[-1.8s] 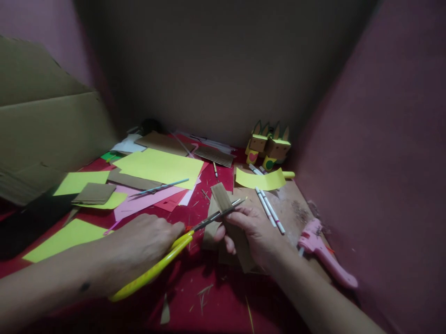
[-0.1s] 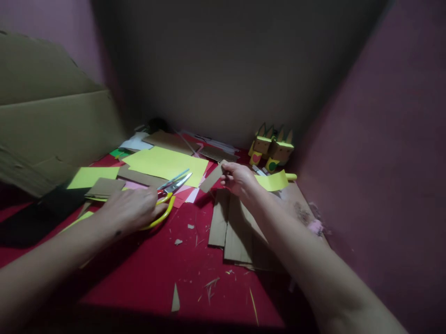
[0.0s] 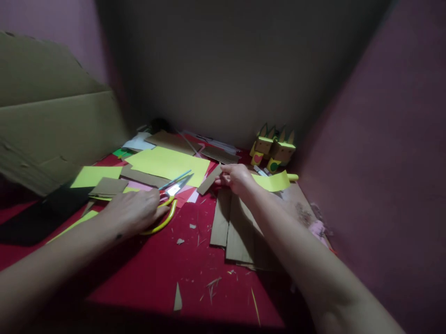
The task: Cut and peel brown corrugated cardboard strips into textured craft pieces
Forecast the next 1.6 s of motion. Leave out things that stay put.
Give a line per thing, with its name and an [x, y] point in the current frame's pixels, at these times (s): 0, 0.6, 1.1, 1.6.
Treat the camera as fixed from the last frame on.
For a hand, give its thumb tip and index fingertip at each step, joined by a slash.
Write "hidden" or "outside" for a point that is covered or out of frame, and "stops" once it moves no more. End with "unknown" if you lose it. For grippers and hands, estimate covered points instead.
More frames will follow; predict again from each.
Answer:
left hand: [168, 198]/[152, 206] [219, 207]/[212, 207] [248, 207]/[244, 202] [241, 210]/[246, 212]
right hand: [221, 166]/[220, 165] [267, 196]/[257, 196] [250, 202]/[253, 202] [247, 216]/[247, 211]

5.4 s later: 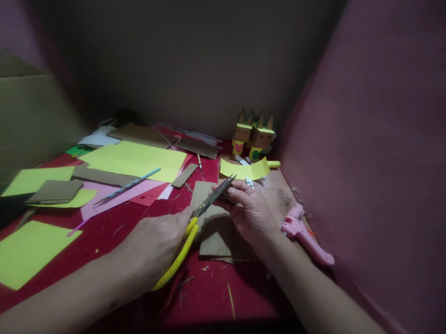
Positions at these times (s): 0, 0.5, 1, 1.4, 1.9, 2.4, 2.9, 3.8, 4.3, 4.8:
scissors with red and yellow handles: [193, 221] [175, 217] [155, 213] [137, 209] stops
small cardboard piece: [223, 190] [224, 192] [219, 201] [218, 233] [220, 236] [216, 237] [223, 211] [223, 211] [223, 211] [221, 208]
wide cardboard rectangle: [217, 228] [217, 228] [217, 228] [217, 228] [220, 224] [219, 218] [225, 189] [229, 195] [231, 194] [230, 189]
right hand: [227, 189]/[229, 188] [225, 188]/[227, 187] [221, 202]/[227, 193] [215, 230]/[217, 219] [214, 233]/[214, 225] [212, 229]/[216, 220] [219, 190]/[216, 191] [220, 201]/[220, 196] [222, 198]/[222, 194] [224, 198]/[225, 194]

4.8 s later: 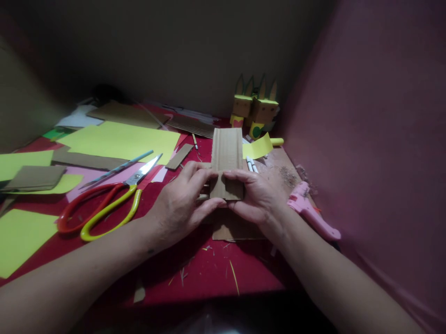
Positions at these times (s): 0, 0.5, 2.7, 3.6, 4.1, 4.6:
small cardboard piece: [219, 187] [219, 189] [213, 189] [211, 194] [212, 197] [211, 199]
wide cardboard rectangle: [227, 164] [226, 166] [207, 150] [211, 163] [214, 166] [214, 168]
light blue pencil: [118, 169] [118, 169] [25, 111] [140, 192] [178, 197] [183, 198]
left hand: [221, 198]/[221, 181] [218, 198]/[220, 176] [134, 128]/[148, 151] [180, 177]/[200, 171] [201, 188]/[214, 184] [204, 191]/[214, 184]
right hand: [221, 177]/[222, 172] [219, 182]/[223, 176] [212, 181]/[198, 182] [209, 187]/[195, 179] [208, 190]/[204, 178] [208, 191]/[203, 180]

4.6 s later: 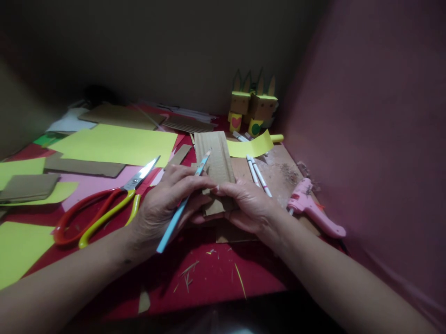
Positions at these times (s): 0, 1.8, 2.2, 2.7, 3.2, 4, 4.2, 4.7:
small cardboard piece: [213, 202] [207, 199] [207, 201] [207, 202] [209, 201] [205, 198] [199, 191] [187, 179]
wide cardboard rectangle: [215, 173] [212, 163] [210, 163] [210, 163] [213, 163] [213, 163] [210, 165] [203, 177]
light blue pencil: [183, 203] hidden [72, 191] [63, 196] [53, 198] [188, 223] [174, 209] [161, 196]
right hand: [210, 195]/[204, 183] [205, 192]/[196, 185] [204, 195]/[189, 188] [204, 193]/[190, 190] [206, 192]/[191, 191] [201, 189]/[194, 178] [207, 178]/[196, 178] [208, 173]/[188, 181]

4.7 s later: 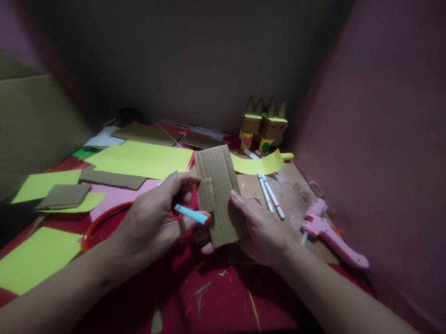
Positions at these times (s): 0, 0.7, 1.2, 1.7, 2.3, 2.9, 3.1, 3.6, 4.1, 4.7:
small cardboard piece: [206, 196] [207, 201] [211, 206] [212, 210] [212, 212] [213, 212] [211, 213] [211, 213] [210, 213] [207, 209]
wide cardboard rectangle: [221, 195] [221, 200] [224, 209] [224, 216] [225, 219] stops
light blue pencil: [183, 211] [190, 212] [191, 214] [189, 196] [193, 197] [193, 198] [192, 197] [190, 199] [188, 201] [185, 200]
left hand: [200, 208]/[201, 184] [204, 215]/[203, 195] [215, 218]/[207, 201] [216, 203]/[213, 197] [214, 204]/[211, 198] [216, 207]/[210, 198] [215, 205]/[210, 200] [215, 205]/[211, 202] [212, 206]/[208, 198] [209, 203]/[207, 199]
right hand: [227, 191]/[207, 197] [220, 209]/[211, 201] [215, 217]/[209, 205] [217, 219]/[202, 221] [219, 218]/[202, 222] [221, 215]/[201, 217] [220, 215]/[201, 218] [219, 216]/[199, 218] stops

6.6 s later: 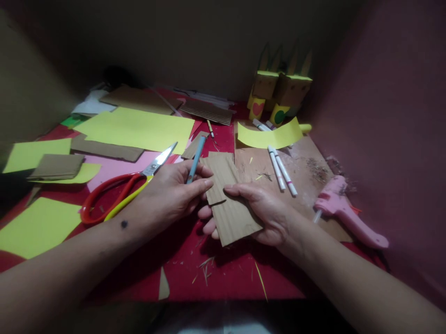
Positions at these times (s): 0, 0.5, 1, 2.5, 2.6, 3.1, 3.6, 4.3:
small cardboard piece: [215, 189] [215, 191] [215, 192] [216, 194] [216, 193] [213, 194] [181, 235] [151, 268]
wide cardboard rectangle: [231, 198] [231, 199] [230, 200] [230, 201] [231, 201] [229, 201] [205, 246] [174, 283]
light blue pencil: [192, 173] [192, 176] [194, 176] [195, 178] [195, 178] [190, 177] [153, 211] [125, 237]
left hand: [217, 181]/[211, 176] [218, 181]/[213, 179] [218, 183]/[215, 179] [216, 183]/[212, 179] [217, 182]/[213, 179] [217, 182]/[209, 164] [183, 212]/[191, 199] [151, 242]/[166, 224]
right hand: [224, 193]/[201, 197] [224, 194]/[200, 199] [224, 194]/[201, 199] [224, 194]/[199, 202] [224, 194]/[201, 200] [218, 199]/[202, 198] [192, 236]/[153, 274] [160, 274]/[107, 325]

